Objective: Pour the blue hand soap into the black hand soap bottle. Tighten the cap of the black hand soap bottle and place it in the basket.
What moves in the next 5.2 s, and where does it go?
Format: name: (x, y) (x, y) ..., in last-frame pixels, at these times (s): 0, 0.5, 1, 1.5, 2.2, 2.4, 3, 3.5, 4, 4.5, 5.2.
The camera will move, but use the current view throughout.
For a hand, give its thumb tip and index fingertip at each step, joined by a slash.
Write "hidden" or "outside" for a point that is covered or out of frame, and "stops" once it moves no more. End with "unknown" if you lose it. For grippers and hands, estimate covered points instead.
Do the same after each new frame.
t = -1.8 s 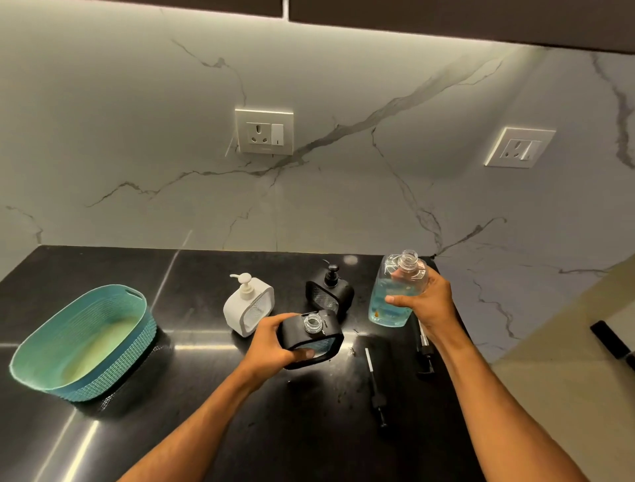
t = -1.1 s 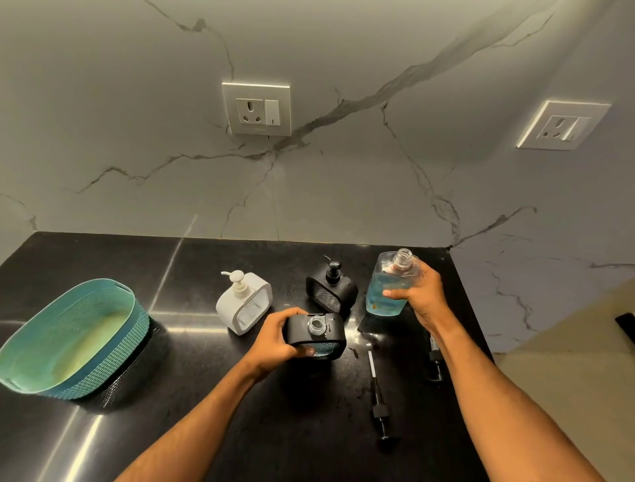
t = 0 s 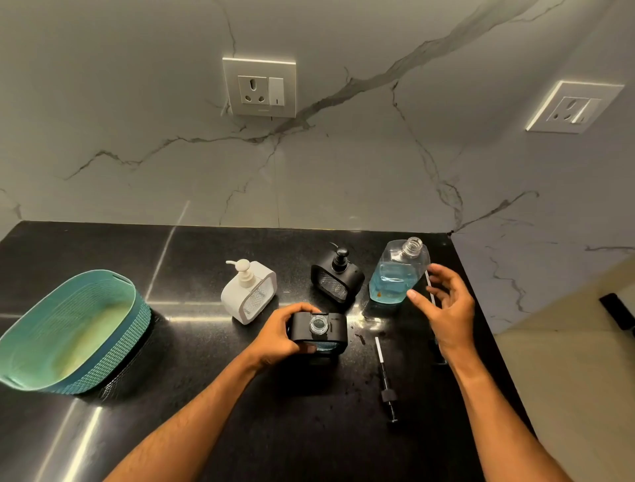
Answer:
black pump cap with short tube: (388, 394) (388, 394) (387, 380) (397, 373) (355, 326) (341, 316) (316, 321) stops
right hand: (408, 296)/(428, 268) (407, 318)/(425, 297) (371, 395)/(388, 374) (385, 381)/(401, 371) (354, 339)/(350, 311) (339, 331)/(332, 305) (316, 332)/(310, 314) (306, 338)/(323, 279) (313, 337)/(318, 293) (305, 335)/(316, 298) (309, 323)/(321, 321)

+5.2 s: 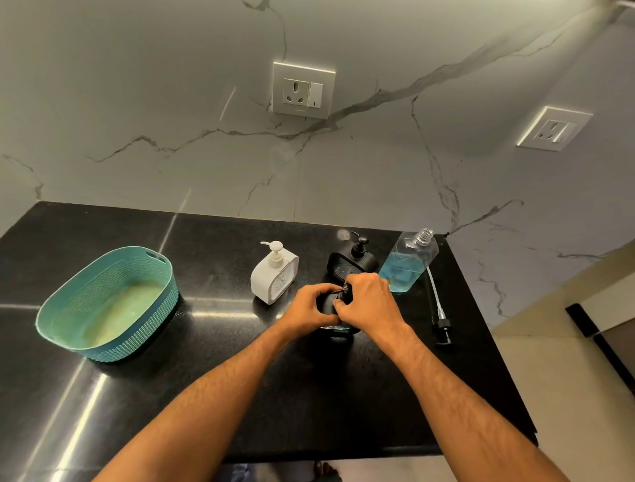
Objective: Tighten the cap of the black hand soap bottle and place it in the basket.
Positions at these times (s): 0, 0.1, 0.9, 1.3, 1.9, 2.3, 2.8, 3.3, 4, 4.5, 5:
black soap dispenser bottle: (339, 311) (339, 311) (340, 310) (334, 315) (235, 302) (145, 262) (138, 264) (145, 273) (161, 274) stops
black pump cap with short tube: (344, 293) (344, 293) (344, 295) (336, 301) (229, 279) (131, 234) (123, 238) (130, 252) (150, 256) stops
left hand: (340, 319)/(344, 292) (342, 321)/(343, 293) (346, 313)/(345, 293) (337, 320)/(337, 300) (221, 306)/(218, 272) (118, 263)/(116, 236) (112, 261)/(115, 245) (113, 271)/(121, 259) (130, 271)/(134, 246) (133, 271)/(129, 248) (127, 269)/(121, 247)
right hand: (337, 298)/(348, 297) (336, 296)/(351, 298) (356, 328)/(358, 290) (346, 331)/(347, 302) (242, 320)/(243, 292) (137, 276)/(148, 254) (124, 274)/(137, 259) (126, 285)/(146, 271) (148, 291)/(165, 278) (148, 288)/(165, 271) (147, 288)/(169, 263)

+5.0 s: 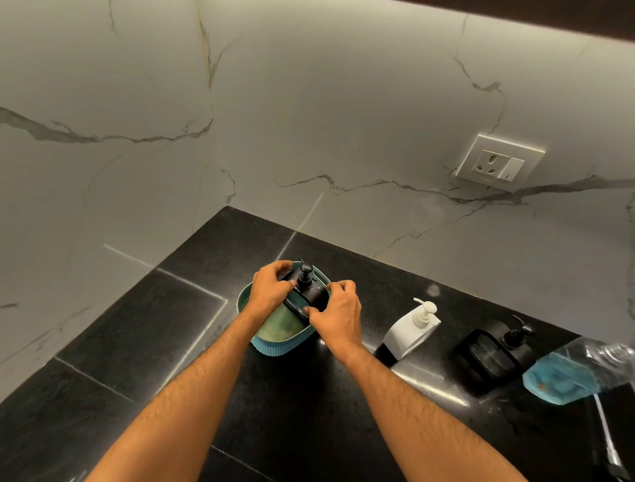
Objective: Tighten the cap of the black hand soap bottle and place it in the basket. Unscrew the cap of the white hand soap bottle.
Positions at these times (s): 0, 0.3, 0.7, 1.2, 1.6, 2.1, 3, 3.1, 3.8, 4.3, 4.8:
white soap dispenser bottle: (411, 333) (411, 333) (411, 333) (411, 333) (416, 333) (425, 339) (473, 413) (469, 416) (461, 417) stops
white pump cap with tube: (425, 313) (425, 313) (425, 313) (425, 313) (419, 312) (433, 317) (503, 398) (502, 402) (498, 409) (496, 408) (503, 402)
left hand: (292, 285)/(290, 265) (289, 292)/(284, 269) (365, 313)/(360, 288) (417, 341)/(400, 312) (426, 346)/(410, 322) (431, 348)/(419, 325) (491, 429)/(475, 397) (489, 436)/(475, 401) (480, 442)/(469, 406) (483, 442)/(473, 407) (481, 435)/(470, 400)
right hand: (305, 308)/(325, 291) (319, 315)/(342, 292) (376, 346)/(402, 320) (435, 353)/(454, 319) (429, 345)/(433, 304) (434, 343)/(441, 310) (476, 405)/(501, 405) (476, 410)/(499, 408) (470, 409)/(490, 399) (479, 423)/(476, 377) (478, 409)/(501, 353)

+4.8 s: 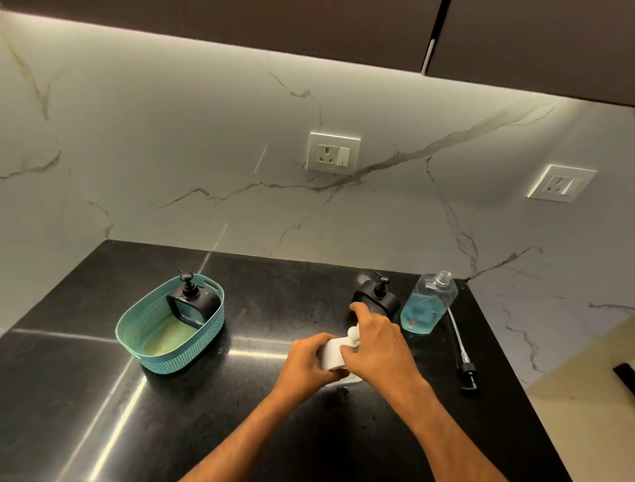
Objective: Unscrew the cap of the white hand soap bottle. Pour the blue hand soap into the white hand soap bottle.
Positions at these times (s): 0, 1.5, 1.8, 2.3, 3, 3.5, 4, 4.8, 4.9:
clear bottle of blue soap: (429, 303) (429, 303) (429, 303) (429, 303) (429, 303) (429, 302) (432, 310) (429, 331) (425, 331)
white soap dispenser bottle: (338, 359) (341, 351) (340, 356) (342, 359) (347, 331) (354, 324) (353, 319) (341, 339) (341, 343)
white pump cap with tube: (353, 336) (401, 351) (388, 386) (384, 391) stops
left hand: (351, 370)/(342, 347) (349, 366)/(333, 348) (351, 367)/(330, 356) (357, 376)/(336, 353) (353, 341)/(339, 322) (349, 327)/(342, 306) (353, 329)/(339, 308) (355, 356)/(334, 330) (358, 361)/(333, 337)
right hand: (340, 349)/(350, 299) (395, 358)/(399, 350) (381, 394)/(387, 388) (371, 396)/(383, 380) (428, 333)/(455, 313) (425, 315)/(438, 288) (424, 320)/(438, 302) (414, 342)/(439, 326) (409, 345)/(433, 324)

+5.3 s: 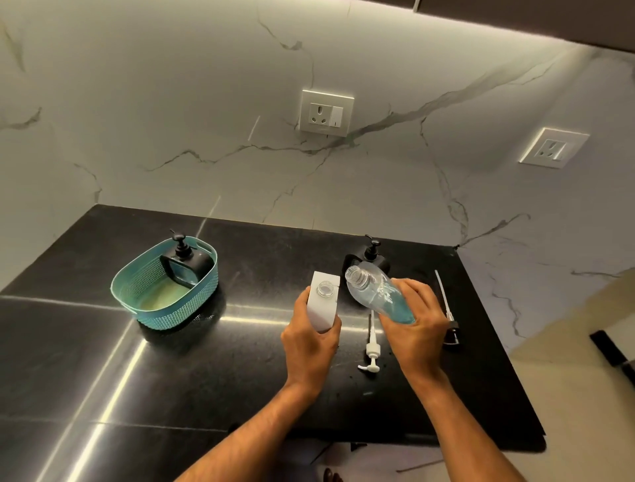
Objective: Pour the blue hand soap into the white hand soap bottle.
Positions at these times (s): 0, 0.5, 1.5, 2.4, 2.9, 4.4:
clear bottle of blue soap: (383, 294) (383, 299) (385, 294) (385, 287) (386, 285) (390, 283)
left hand: (341, 317)/(313, 288) (335, 318)/(302, 286) (333, 320)/(301, 283) (333, 316)/(301, 280) stops
right hand: (377, 307)/(397, 280) (367, 315)/(381, 281) (370, 311)/(378, 276) (370, 307)/(377, 272) (371, 304)/(377, 269) (377, 300)/(381, 267)

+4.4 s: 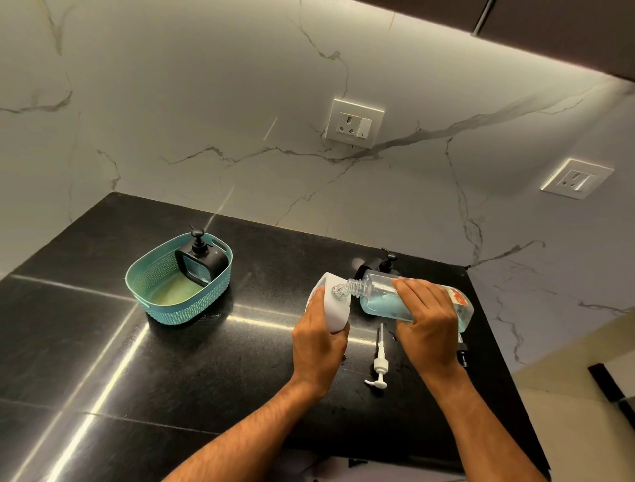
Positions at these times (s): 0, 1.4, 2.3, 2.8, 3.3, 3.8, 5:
clear bottle of blue soap: (410, 300) (409, 299) (410, 299) (410, 298) (405, 300) (392, 302) (436, 272)
left hand: (351, 325)/(323, 286) (350, 325)/(322, 285) (350, 325)/(323, 286) (351, 325)/(324, 285) (352, 325)/(324, 285) (350, 318)/(330, 284) (339, 305)/(340, 280)
right hand: (393, 316)/(401, 283) (392, 316)/(398, 282) (395, 316)/(399, 282) (396, 316)/(400, 281) (395, 319)/(398, 284) (390, 319)/(397, 287) (428, 281)/(441, 261)

